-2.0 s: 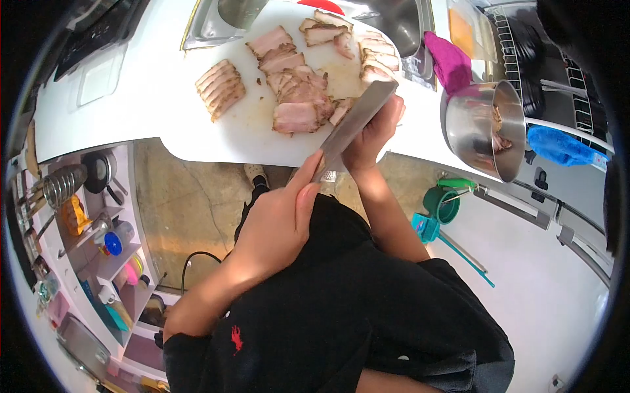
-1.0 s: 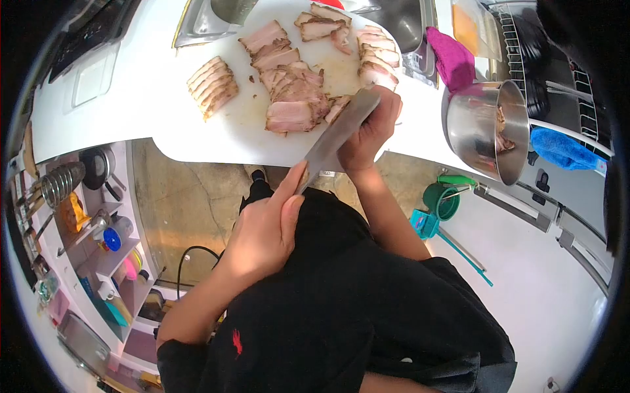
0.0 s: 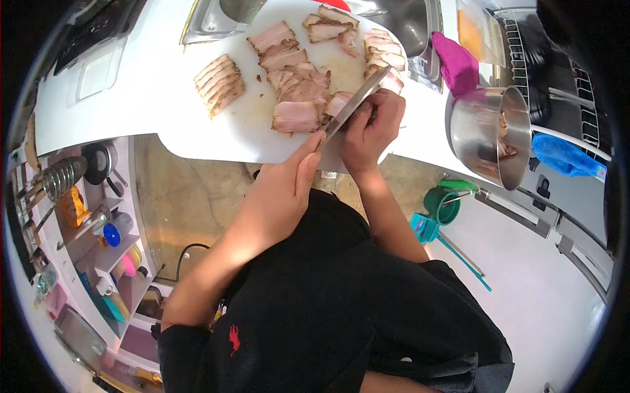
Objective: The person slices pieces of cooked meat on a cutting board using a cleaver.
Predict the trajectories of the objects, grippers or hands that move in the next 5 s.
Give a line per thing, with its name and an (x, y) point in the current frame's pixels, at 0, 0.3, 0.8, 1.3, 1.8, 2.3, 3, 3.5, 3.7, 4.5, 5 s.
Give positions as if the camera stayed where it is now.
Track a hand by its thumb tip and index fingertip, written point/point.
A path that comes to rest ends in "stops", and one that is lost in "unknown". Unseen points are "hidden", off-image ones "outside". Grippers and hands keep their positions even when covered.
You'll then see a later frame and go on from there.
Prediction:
steel cleaver: (355, 102) (346, 116) (350, 141) (368, 118) (358, 126) (346, 131) (356, 111) (349, 117) (362, 101) (350, 127) (352, 144)
left hand: (314, 153)/(318, 134) (302, 176)/(303, 150) (304, 208)/(303, 169) (321, 180)/(320, 147) (311, 188)/(308, 156) (303, 190)/(302, 164) (318, 162)/(316, 141) (315, 168)/(312, 148) (327, 148)/(325, 135) (308, 189)/(306, 159) (306, 209)/(302, 175)

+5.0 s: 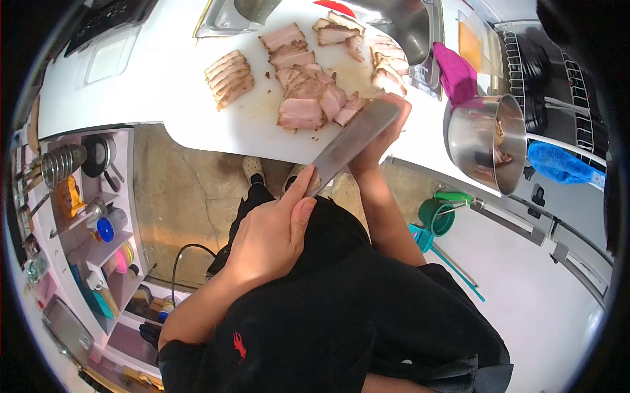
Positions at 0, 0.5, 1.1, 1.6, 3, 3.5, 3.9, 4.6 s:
steel cleaver: (355, 140) (365, 124) (362, 123) (347, 130) (368, 94) (355, 107) (345, 115) (364, 110)
chunk of cooked meat: (356, 114) (357, 113) (357, 112) (359, 113) hidden (356, 115) (356, 114) (357, 139)
left hand: (309, 200)/(305, 169) (320, 178)/(315, 153) (320, 176)/(314, 156) (309, 180)/(306, 163) (341, 135)/(329, 135) (327, 148)/(318, 149) (315, 157)/(307, 168) (338, 149)/(326, 144)
right hand: (364, 104)/(375, 100) (373, 104)/(374, 99) (372, 105)/(373, 101) (371, 103)/(372, 102) (371, 105)/(372, 103) (368, 106)/(372, 103) (372, 106)/(373, 104) (375, 130)/(371, 128)

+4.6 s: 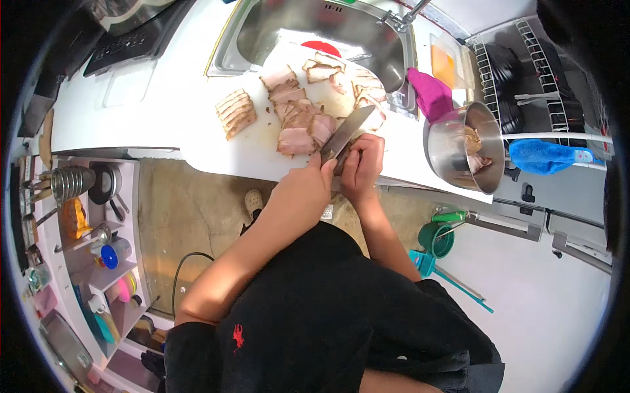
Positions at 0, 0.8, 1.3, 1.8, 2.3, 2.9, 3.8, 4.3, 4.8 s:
steel cleaver: (346, 133) (340, 161) (341, 162) (352, 145) (337, 161) (334, 159) (346, 150) (344, 161) (352, 148)
left hand: (328, 165)/(318, 164) (307, 212)/(307, 185) (307, 216)/(307, 188) (318, 192)/(318, 172) (304, 208)/(305, 187) (304, 201)/(303, 185) (305, 198)/(307, 174) (308, 214)/(305, 187) (318, 194)/(314, 174)
right hand: (357, 148)/(354, 147) (347, 137)/(353, 132) (351, 135)/(354, 132) (349, 134)/(355, 127) (352, 136)/(353, 132) (353, 136)/(354, 135) (354, 139)/(355, 133) (345, 138)/(357, 132) (356, 135)/(356, 131)

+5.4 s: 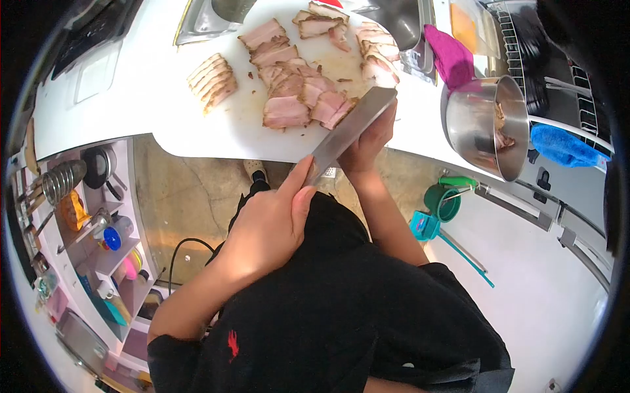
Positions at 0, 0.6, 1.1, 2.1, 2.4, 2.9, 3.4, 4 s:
steel cleaver: (353, 128) (346, 124) (340, 128) (360, 97) (335, 125) (352, 117) (296, 149) (340, 139)
chunk of cooked meat: (349, 116) (349, 117) (350, 118) (349, 121) (349, 122) (356, 125) (362, 138) (366, 127)
left hand: (309, 190)/(304, 161) (307, 183)/(305, 158) (304, 180)/(297, 161) (334, 139)/(325, 135) (302, 173)/(298, 165) (318, 166)/(310, 166) (257, 182)/(253, 219) (300, 183)/(294, 188)
right hand: (346, 106)/(367, 92) (360, 106)/(362, 105) (360, 105)/(361, 104) (362, 107)/(360, 103) (356, 112)/(361, 108) (358, 116)/(363, 113) (344, 132)/(369, 125) (352, 123)/(367, 109)

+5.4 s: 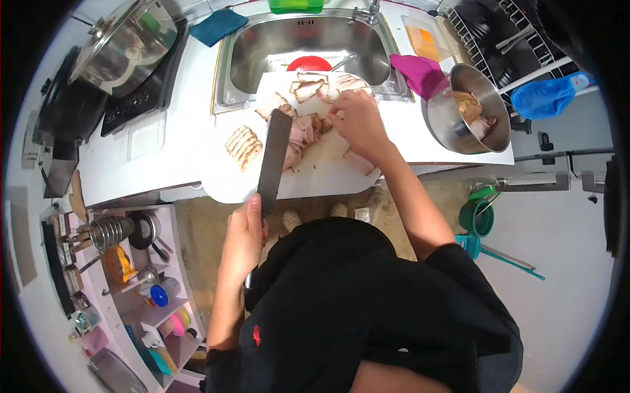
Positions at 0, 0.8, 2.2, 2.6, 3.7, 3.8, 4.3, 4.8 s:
steel cleaver: (275, 155) (304, 138) (320, 144) (306, 141) (313, 143) (313, 144) (339, 153) (344, 165)
chunk of cooked meat: (360, 160) (360, 160) (338, 132) (340, 136) (341, 143) stops
small meat scrap: (329, 117) (390, 91) hidden hidden hidden hidden hidden hidden
left hand: (252, 194)/(267, 221) (288, 165)/(293, 189) (307, 176)/(307, 189) (291, 178)/(300, 187) (296, 181)/(302, 178) (294, 182)/(300, 176) (321, 204)/(317, 181) (329, 214)/(322, 188)
right hand: (331, 121)/(332, 114) (398, 94)/(395, 88) (347, 124)/(349, 110) (349, 144)/(341, 123) (346, 158)/(349, 123) (345, 159)/(349, 124) (345, 139)/(351, 128) (341, 146)/(349, 135)

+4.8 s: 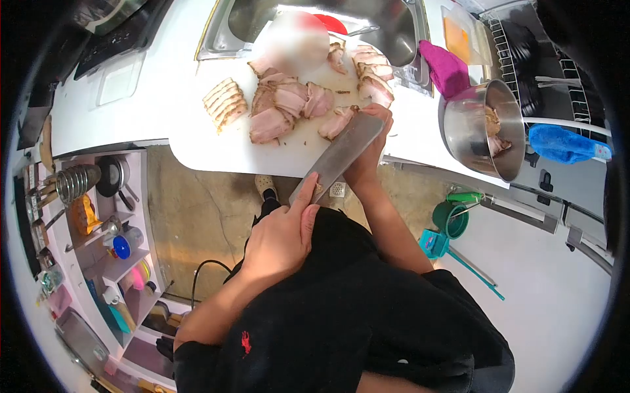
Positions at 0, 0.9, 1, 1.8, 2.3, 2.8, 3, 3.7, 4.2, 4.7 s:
steel cleaver: (344, 152) (358, 125) (362, 120) (356, 117) (362, 113) (342, 126) (360, 110) (327, 126) (350, 142) (343, 141)
left hand: (313, 208)/(310, 174) (327, 166)/(322, 136) (330, 161)/(325, 131) (317, 154)/(318, 134) (326, 146)/(324, 127) (304, 165)/(301, 145) (323, 145)/(321, 129) (292, 158)/(293, 154) (302, 187)/(306, 161) (303, 188)/(299, 160)
right hand: (342, 127)/(356, 116) (332, 132)/(350, 105) (333, 128)/(353, 102) (345, 116)/(363, 101) (345, 115)/(365, 99) (346, 115)/(362, 103) (351, 112)/(363, 103) (359, 110)/(361, 108) (352, 116)/(358, 112) (341, 121)/(355, 115)

